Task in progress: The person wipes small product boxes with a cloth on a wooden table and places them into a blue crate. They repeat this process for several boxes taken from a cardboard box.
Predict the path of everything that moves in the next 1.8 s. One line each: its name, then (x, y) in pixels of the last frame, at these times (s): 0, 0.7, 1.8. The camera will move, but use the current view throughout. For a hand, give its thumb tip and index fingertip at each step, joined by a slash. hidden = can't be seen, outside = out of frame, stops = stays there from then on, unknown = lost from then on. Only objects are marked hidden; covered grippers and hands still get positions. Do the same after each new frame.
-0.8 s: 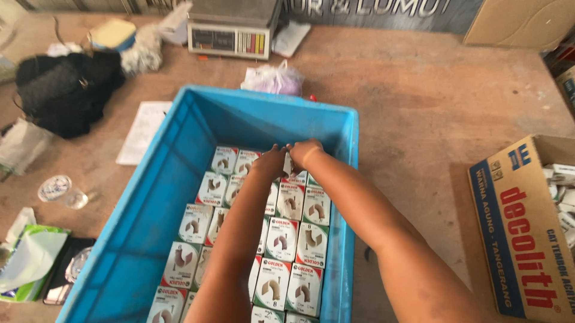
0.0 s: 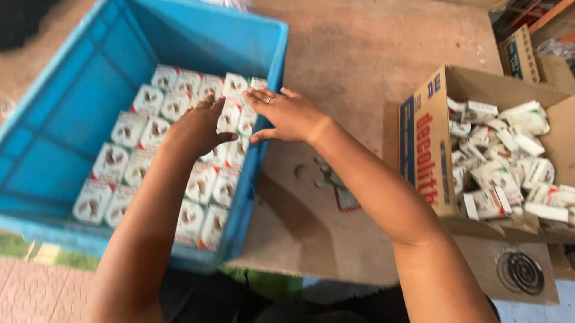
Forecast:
left hand: (234, 137)/(222, 98) (333, 234)/(328, 203) (426, 184)/(446, 135)
right hand: (249, 141)/(246, 97) (333, 236)/(336, 202) (441, 191)/(470, 155)

